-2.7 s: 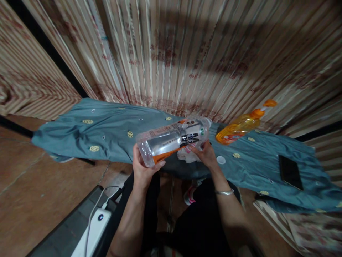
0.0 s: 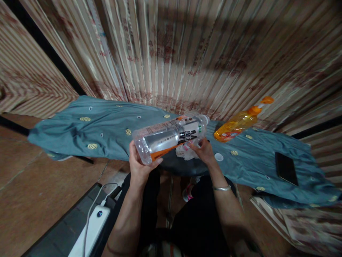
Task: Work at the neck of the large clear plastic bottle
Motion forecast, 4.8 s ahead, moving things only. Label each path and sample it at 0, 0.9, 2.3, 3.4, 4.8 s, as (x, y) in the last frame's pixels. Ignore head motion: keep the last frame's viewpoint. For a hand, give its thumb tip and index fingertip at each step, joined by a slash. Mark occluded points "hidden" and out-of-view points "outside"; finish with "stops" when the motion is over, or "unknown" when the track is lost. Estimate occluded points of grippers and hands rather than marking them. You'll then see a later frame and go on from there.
right hand: (188, 142)/(195, 140) (194, 144)/(203, 129) (205, 143)/(205, 138) (189, 146)/(197, 130) (187, 140)/(193, 139)

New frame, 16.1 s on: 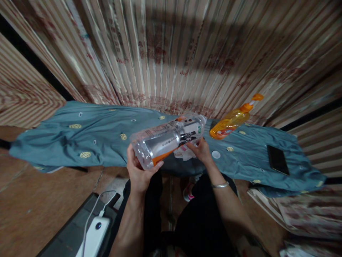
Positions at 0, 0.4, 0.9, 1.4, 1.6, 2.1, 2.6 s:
right hand: (185, 142)/(191, 139) (185, 142)/(191, 139) (186, 142)/(192, 138) (192, 146)/(199, 132) (200, 145)/(205, 134) (202, 141)/(202, 133) (193, 146)/(197, 130)

